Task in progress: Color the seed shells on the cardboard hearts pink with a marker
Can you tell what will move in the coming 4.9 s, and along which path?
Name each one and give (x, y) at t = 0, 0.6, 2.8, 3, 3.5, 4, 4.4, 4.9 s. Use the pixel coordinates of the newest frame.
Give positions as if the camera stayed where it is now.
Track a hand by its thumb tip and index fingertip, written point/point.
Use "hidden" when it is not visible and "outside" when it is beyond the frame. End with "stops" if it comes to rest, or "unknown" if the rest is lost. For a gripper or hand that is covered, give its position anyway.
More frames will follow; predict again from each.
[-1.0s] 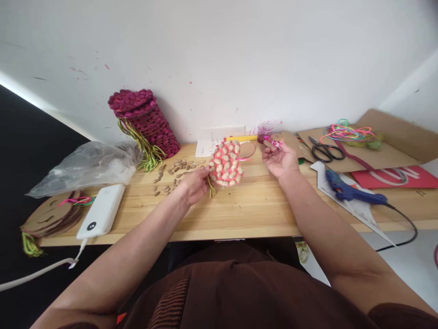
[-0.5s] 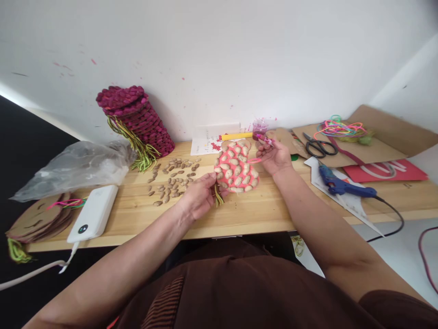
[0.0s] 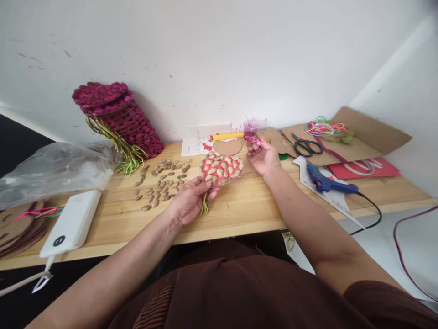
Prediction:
cardboard heart with seed shells and tassel: (221, 169) (224, 179) (225, 170) (227, 170) (232, 171) (248, 165) (242, 171) (239, 170)
pink marker: (254, 140) (253, 141) (235, 155) (237, 154) (244, 150) (261, 141) (259, 143) (252, 145)
left hand: (212, 184)/(211, 179) (213, 208)/(208, 183) (218, 172)/(212, 161) (221, 173)/(215, 160) (229, 176)/(226, 170) (231, 173)/(229, 168) (231, 174)/(229, 172) (229, 172)/(226, 172)

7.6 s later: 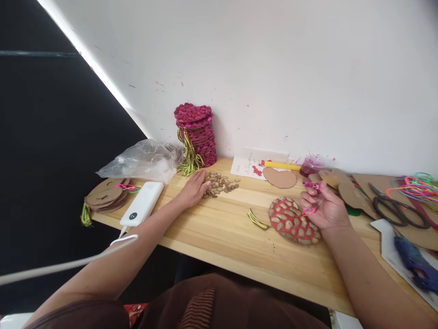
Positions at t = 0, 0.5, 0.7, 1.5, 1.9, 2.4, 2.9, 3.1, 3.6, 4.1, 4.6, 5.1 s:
left hand: (210, 181)/(207, 172) (222, 172)/(225, 171) (227, 174)/(228, 180) (219, 169)/(220, 171) (217, 200)/(215, 176) (224, 197)/(221, 169) (222, 188)/(219, 191) (215, 192)/(218, 194) (213, 192)/(215, 194) (216, 192)/(218, 194) (219, 188)/(222, 188) (215, 192)/(218, 194)

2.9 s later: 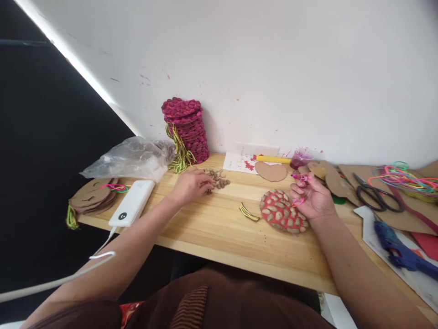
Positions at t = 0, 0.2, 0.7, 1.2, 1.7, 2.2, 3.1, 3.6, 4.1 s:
left hand: (214, 183)/(211, 187) (208, 188)/(210, 190) (205, 188)/(208, 190) (208, 188)/(211, 189) (211, 184)/(215, 184) (207, 188)/(211, 189) (203, 191)/(206, 192) (203, 189)/(207, 189) (203, 188)/(207, 188)

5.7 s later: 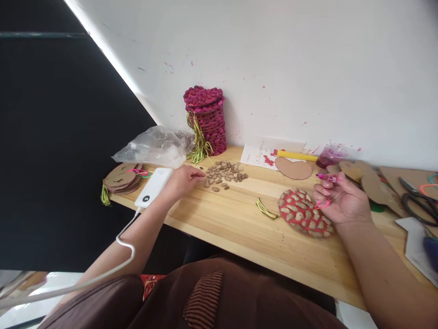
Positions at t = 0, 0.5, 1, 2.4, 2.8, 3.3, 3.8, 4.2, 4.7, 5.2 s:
cardboard heart with seed shells and tassel: (305, 214) (305, 214) (305, 214) (305, 214) (305, 214) (305, 214) (305, 214) (307, 210) (330, 218) (332, 201)
pink marker: (327, 177) (328, 178) (328, 178) (326, 179) (325, 177) (322, 179) (336, 176) (353, 172) (385, 158) (394, 141)
left hand: (201, 177)/(205, 176) (208, 185)/(209, 184) (206, 187)/(211, 178) (201, 168)/(205, 169) (202, 168)/(207, 167) (202, 169)/(206, 169) (221, 168)/(220, 175) (284, 176)/(272, 186) (310, 188)/(304, 196) (320, 201)/(306, 207)
right hand: (332, 172)/(336, 182) (333, 170)/(336, 182) (332, 171)/(335, 182) (331, 171)/(333, 182) (331, 172)/(331, 182) (328, 173)/(327, 180) (340, 170)/(342, 181) (358, 166)/(358, 175) (391, 147)/(385, 157) (409, 128)/(392, 140)

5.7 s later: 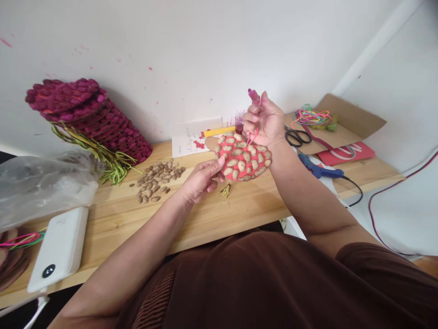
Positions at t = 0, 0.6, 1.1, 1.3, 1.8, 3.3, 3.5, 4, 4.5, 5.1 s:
cardboard heart with seed shells and tassel: (242, 158) (241, 157) (233, 153) (232, 154) (227, 142) (206, 145) stops
pink marker: (255, 98) (251, 98) (236, 98) (233, 101) (248, 95) (240, 135) (241, 137) (244, 133) (243, 127) (248, 132)
left hand: (230, 157)/(222, 172) (224, 153)/(217, 172) (227, 155)/(223, 165) (232, 164)/(222, 169) (223, 157)/(217, 154) (223, 157)/(220, 159) stops
right hand: (261, 84)/(254, 96) (259, 78)/(251, 93) (250, 74)/(243, 97) (247, 78)/(241, 100) (264, 77)/(252, 96) (231, 138)/(233, 131) (231, 137)/(233, 136) (236, 137)/(239, 138) (244, 132)/(248, 133) (239, 137)/(240, 135)

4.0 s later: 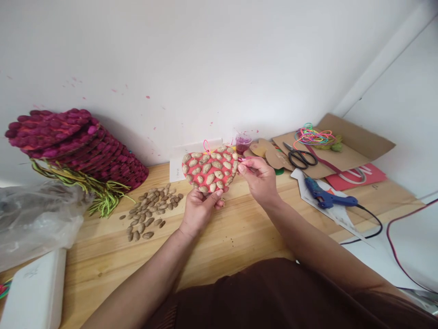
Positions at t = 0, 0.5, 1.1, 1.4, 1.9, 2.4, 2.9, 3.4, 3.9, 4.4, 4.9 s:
cardboard heart with seed shells and tassel: (211, 169) (208, 169) (209, 169) (210, 170) (214, 171) (211, 167) (229, 177) (230, 188) (223, 179) (219, 178) (219, 177)
pink marker: (246, 162) (244, 154) (251, 160) (248, 162) (252, 161) (253, 155) (254, 152) (263, 122) (249, 131) (246, 134) (246, 136)
left hand: (227, 190)/(220, 190) (225, 189)/(218, 189) (224, 189)/(218, 190) (224, 189)/(219, 190) (228, 191)/(222, 193) (222, 189)/(213, 188) (241, 201)/(233, 200) (234, 203)/(234, 204) (226, 197)/(224, 196) (222, 193)/(222, 192) (222, 194)/(221, 192)
right hand: (237, 166)/(240, 166) (246, 161)/(250, 160) (241, 166)/(241, 161) (237, 169)/(237, 166) (241, 170)/(241, 169) (250, 158)/(249, 157) (260, 151)/(256, 151) (268, 111)/(266, 119) (245, 131)/(247, 134) (243, 134)/(246, 137) (243, 134)/(246, 137)

